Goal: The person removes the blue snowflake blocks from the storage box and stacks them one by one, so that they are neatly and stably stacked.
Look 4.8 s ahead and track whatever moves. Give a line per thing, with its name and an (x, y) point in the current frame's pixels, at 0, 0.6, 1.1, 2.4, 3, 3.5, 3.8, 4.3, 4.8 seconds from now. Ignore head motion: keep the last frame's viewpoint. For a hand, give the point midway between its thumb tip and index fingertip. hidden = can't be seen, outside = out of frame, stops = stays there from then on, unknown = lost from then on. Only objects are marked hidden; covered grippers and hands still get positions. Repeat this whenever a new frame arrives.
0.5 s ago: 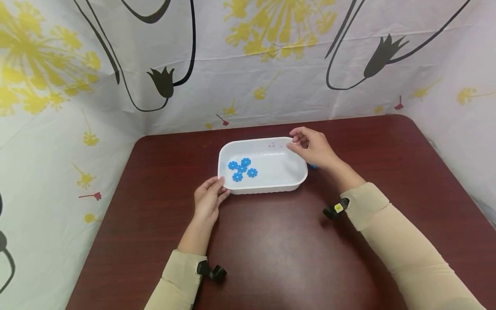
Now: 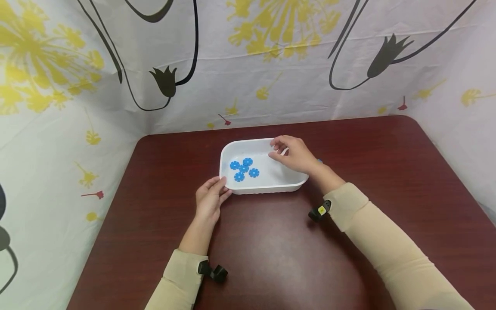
blue snowflake block: (254, 173) (254, 173) (254, 173) (263, 169) (262, 169) (265, 161) (268, 157) (280, 152) (295, 149)
right hand: (275, 150) (262, 164) (260, 177) (268, 170) (267, 170) (270, 164) (273, 159) (285, 154) (300, 150)

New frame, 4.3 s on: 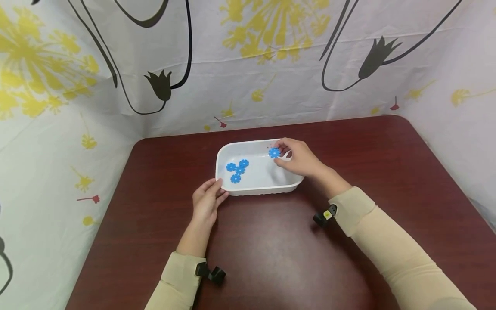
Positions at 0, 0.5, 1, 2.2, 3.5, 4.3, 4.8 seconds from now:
blue snowflake block: (274, 152) (289, 149) (305, 149) (312, 162) stops
right hand: (279, 155) (295, 151) (310, 151) (319, 164) (266, 152) (252, 166) (252, 169)

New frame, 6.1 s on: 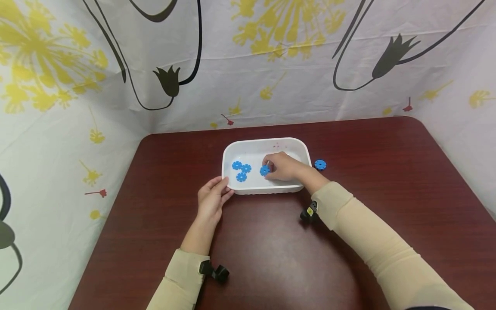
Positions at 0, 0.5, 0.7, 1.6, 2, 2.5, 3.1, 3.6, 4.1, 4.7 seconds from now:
blue snowflake block: (265, 171) (267, 165) (267, 162) (284, 150) (294, 147) (310, 147) (320, 160) stops
right hand: (269, 172) (271, 168) (271, 165) (288, 152) (298, 149) (315, 149) (325, 162) (326, 165) (316, 149) (277, 153)

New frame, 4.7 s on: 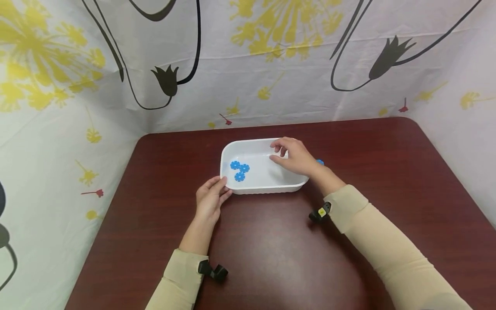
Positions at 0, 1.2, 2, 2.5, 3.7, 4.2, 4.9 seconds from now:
blue snowflake block: (245, 168) (245, 168) (249, 169) (265, 167) (266, 167) (264, 168) (267, 156)
right hand: (275, 153) (252, 167) (257, 174) (272, 171) (270, 167) (269, 169) (271, 158)

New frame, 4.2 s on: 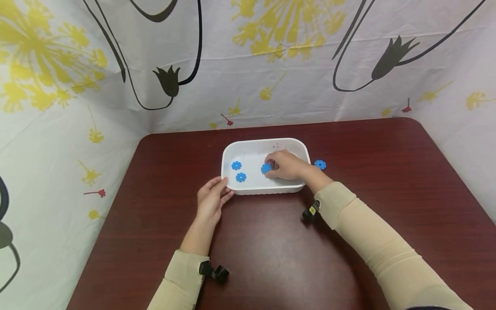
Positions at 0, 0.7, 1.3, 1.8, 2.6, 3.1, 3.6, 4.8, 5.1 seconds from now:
blue snowflake block: (266, 169) (269, 157) (281, 154) (291, 149) (308, 148) (317, 154) (321, 160) stops
right hand: (270, 170) (273, 159) (284, 155) (295, 152) (313, 151) (322, 155) (325, 162) (316, 151) (306, 147)

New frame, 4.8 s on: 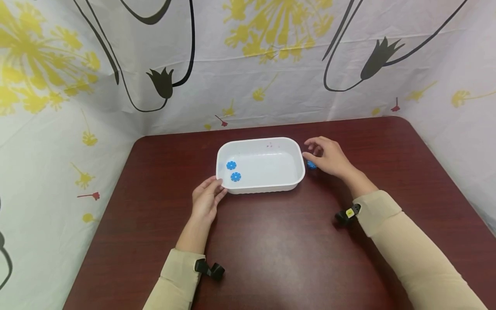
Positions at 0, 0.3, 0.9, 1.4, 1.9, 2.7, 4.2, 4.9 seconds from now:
blue snowflake block: (236, 177) (236, 177) (236, 177) (236, 177) (236, 177) (236, 176) (259, 166) (259, 166)
right hand: (309, 150) (299, 146) (279, 147) (260, 158) (245, 166) (241, 181) (263, 167) (263, 166)

